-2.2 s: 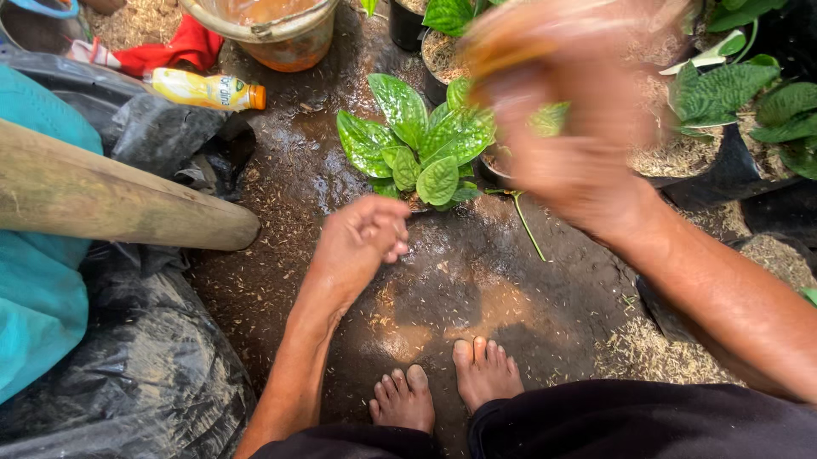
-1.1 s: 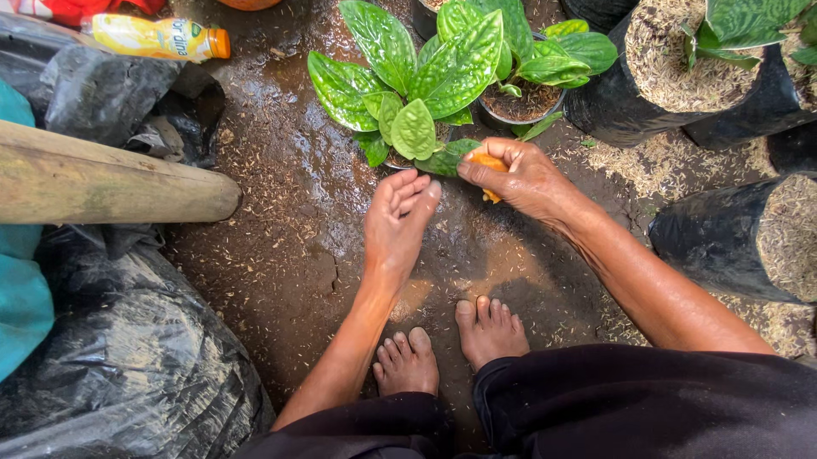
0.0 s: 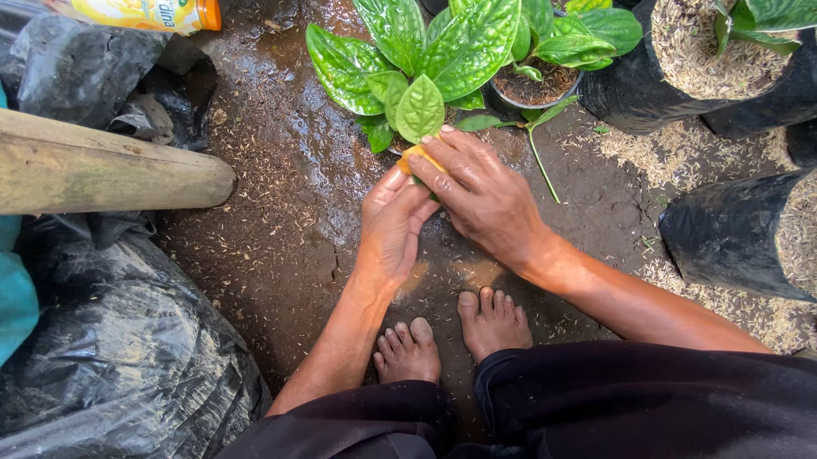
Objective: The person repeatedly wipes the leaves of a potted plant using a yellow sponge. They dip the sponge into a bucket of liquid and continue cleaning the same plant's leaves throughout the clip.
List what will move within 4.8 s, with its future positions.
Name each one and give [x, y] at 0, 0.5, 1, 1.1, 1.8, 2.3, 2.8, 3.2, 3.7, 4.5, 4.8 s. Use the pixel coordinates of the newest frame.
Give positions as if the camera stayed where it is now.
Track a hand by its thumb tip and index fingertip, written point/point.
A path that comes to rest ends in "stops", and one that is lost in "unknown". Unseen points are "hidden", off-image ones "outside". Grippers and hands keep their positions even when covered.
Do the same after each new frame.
yellow sponge: [419, 159] [442, 230] [437, 208] [453, 221] [420, 156] [463, 223] [542, 137] [481, 177] [461, 171] [490, 235] [495, 230]
small potted plant with glossy spotted leaves: [411, 82] [413, 80] [412, 84] [410, 84] [417, 83] [415, 84] [415, 84] [413, 86] [415, 83] [416, 76] [423, 66]
left hand: [428, 182]/[431, 148] [414, 162]/[424, 140] [414, 169]/[424, 149] [414, 169]/[425, 154] [437, 203]/[423, 141] [394, 184]/[399, 146] [463, 141]/[482, 134] [460, 191]/[453, 166] [432, 196]/[458, 159] [358, 122]/[369, 119] [383, 133]/[382, 125]
right hand: [444, 194]/[414, 158] [484, 254]/[448, 220] [471, 228]/[439, 203] [490, 233]/[463, 208] [448, 192]/[425, 151] [493, 232]/[470, 214] [558, 143]/[555, 118] [510, 190]/[494, 164] [490, 219]/[460, 189] [500, 232]/[488, 219] [506, 230]/[493, 215]

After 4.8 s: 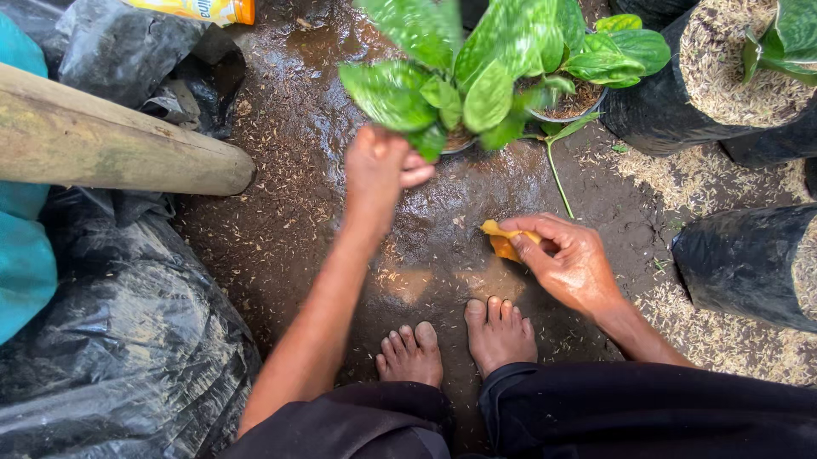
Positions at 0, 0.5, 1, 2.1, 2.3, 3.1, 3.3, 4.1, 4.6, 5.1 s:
yellow sponge: [506, 238] [507, 180] [476, 137] [468, 179] [444, 164] [446, 193] [430, 244] [480, 171] [487, 234] [498, 208]
small potted plant with glossy spotted leaves: [447, 74] [449, 87] [449, 87] [456, 90] [453, 96] [453, 99] [455, 92] [469, 94] [455, 97] [457, 102]
left hand: [402, 135]/[402, 128] [441, 161]/[435, 151] [438, 150]/[430, 131] [407, 131]/[406, 118] [421, 173]/[418, 161] [362, 158]/[452, 139] [436, 172]/[444, 149] [375, 167]/[433, 151] [406, 108]/[413, 101] [455, 154]/[452, 147]
right hand: [516, 239]/[505, 223] [526, 198]/[516, 174] [496, 165]/[488, 131] [492, 203]/[481, 177] [474, 188]/[464, 156] [457, 241]/[430, 214] [460, 264]/[435, 249] [505, 195]/[500, 171] [504, 240]/[494, 222] [514, 219]/[505, 199]

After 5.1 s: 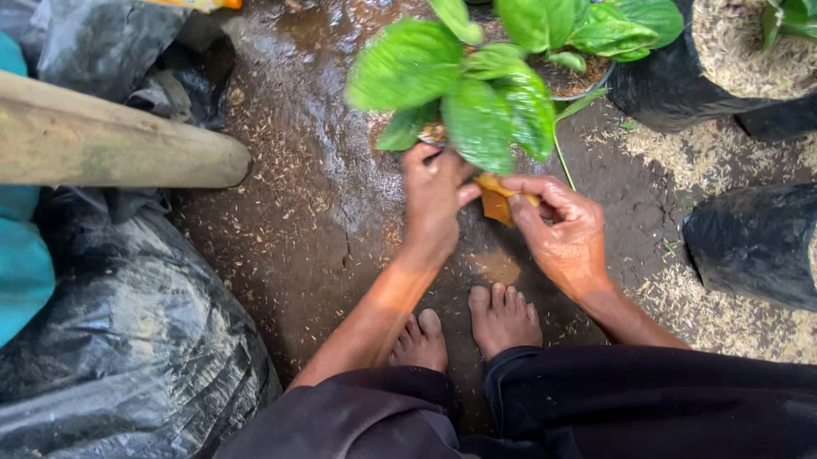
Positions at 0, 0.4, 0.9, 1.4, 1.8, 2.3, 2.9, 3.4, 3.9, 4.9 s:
yellow sponge: [499, 196] [472, 181] [422, 80] [389, 94] [415, 91] [403, 84] [554, 92] [456, 117] [482, 243] [599, 144]
small potted plant with glossy spotted leaves: [453, 89] [458, 77] [458, 65] [459, 65] [463, 67] [461, 60] [468, 68] [467, 71] stops
left hand: [454, 143]/[451, 136] [361, 122]/[397, 129] [396, 107]/[401, 104] [318, 105]/[411, 69] [304, 122]/[403, 81] [305, 133]/[402, 86] [476, 105]/[476, 91] [384, 119]/[466, 101] [365, 116]/[371, 97] [431, 150]/[442, 144]
right hand: [516, 207]/[506, 187] [497, 194]/[483, 173] [439, 100]/[435, 75] [411, 130]/[388, 93] [440, 114]/[423, 86] [423, 122]/[409, 98] [588, 119]/[578, 93] [492, 171]/[449, 125] [512, 249]/[489, 228] [624, 154]/[620, 128]

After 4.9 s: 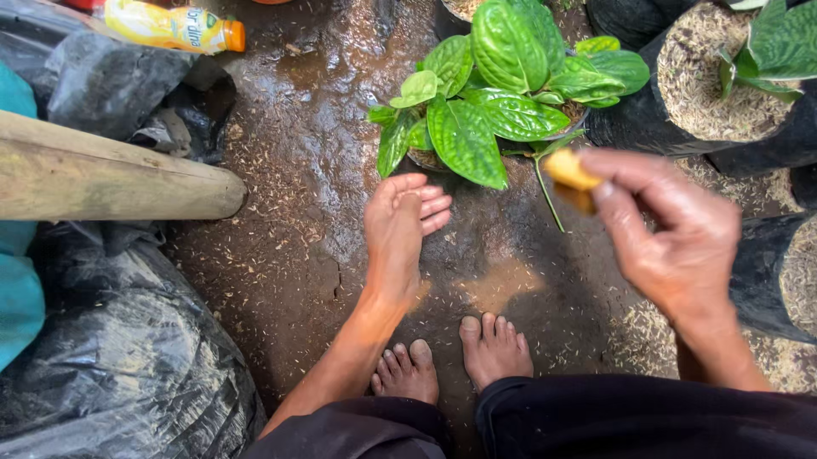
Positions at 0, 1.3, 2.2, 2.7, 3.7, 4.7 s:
yellow sponge: [572, 175] outside [222, 46] [323, 50] [571, 59] [481, 104]
left hand: [414, 176]/[425, 170] outside [202, 10]/outside [453, 21]/outside [406, 152]/[450, 162] [361, 148]/[451, 121]
right hand: [595, 184]/[591, 160] outside [150, 57]/[220, 56] outside [556, 74]/[552, 28] [517, 125]/[488, 88]

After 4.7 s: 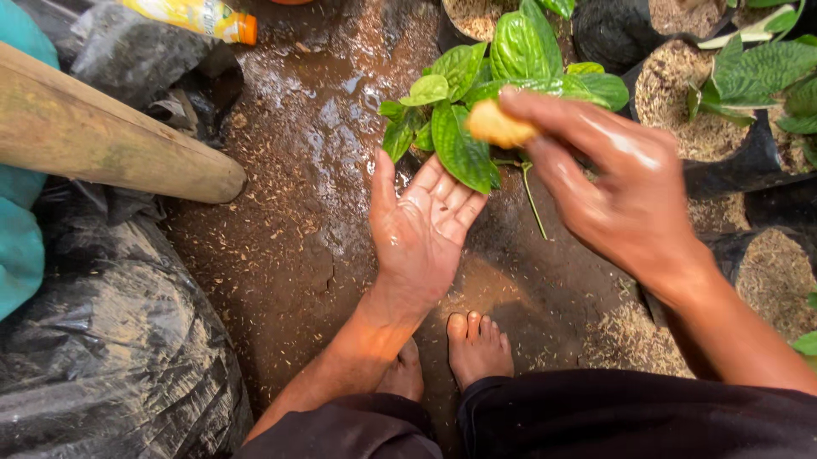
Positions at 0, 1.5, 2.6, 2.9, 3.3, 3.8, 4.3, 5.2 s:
yellow sponge: [499, 124] hidden [480, 237] [485, 241] [491, 233] [525, 203] [454, 192] [464, 264]
small potted plant with glossy spotted leaves: [449, 112] [454, 110] [456, 107] [451, 106] [466, 111] stops
left hand: [376, 155]/[461, 139] [442, 185]/[447, 171] [377, 95]/[392, 105] [404, 101]/[412, 98] [440, 171]/[434, 171] [473, 179]/[476, 183] [440, 185]/[437, 173] [431, 125]/[398, 109]
right hand: [530, 146]/[507, 109] [474, 175]/[449, 139] [490, 244]/[480, 225] [494, 246]/[484, 226] [498, 238]/[491, 219] [532, 211]/[529, 190] [483, 215]/[462, 179] [492, 273]/[469, 251]

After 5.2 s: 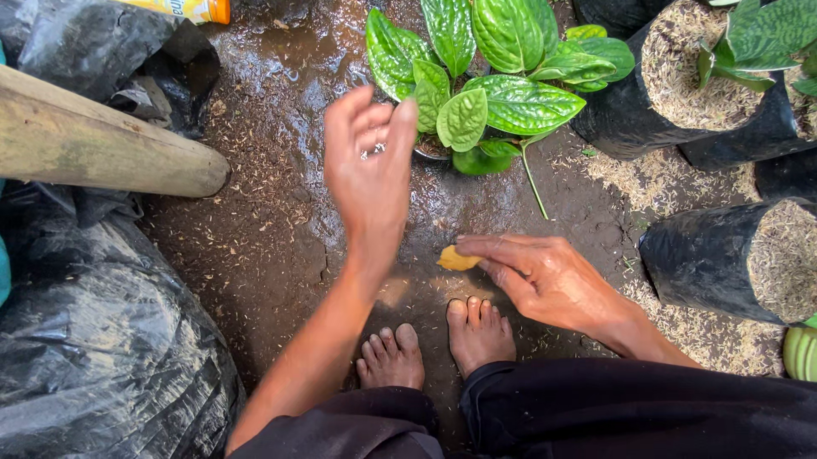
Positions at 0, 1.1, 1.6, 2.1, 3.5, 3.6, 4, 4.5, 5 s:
yellow sponge: [457, 259] [400, 165] [449, 238] [451, 244] [471, 180] [468, 179] [419, 176] [419, 181] [436, 195]
small potted plant with glossy spotted leaves: [457, 94] [453, 99] [455, 92] [457, 91] [435, 136] [435, 136] [428, 129] [444, 104] [446, 88]
left hand: [413, 112]/[377, 94] [318, 151]/[418, 136] [363, 101]/[352, 96] [391, 95]/[397, 109] [397, 189]/[398, 177] [411, 191]/[415, 180] [420, 188]/[421, 184] [363, 172]/[423, 168] [341, 157]/[430, 165]
right hand: [486, 267]/[462, 244] [435, 205]/[405, 167] [463, 246]/[450, 223] [463, 250]/[451, 228] [484, 196]/[473, 154] [483, 196]/[478, 166] [448, 207]/[434, 175] [450, 206]/[429, 168] [468, 217]/[444, 184]

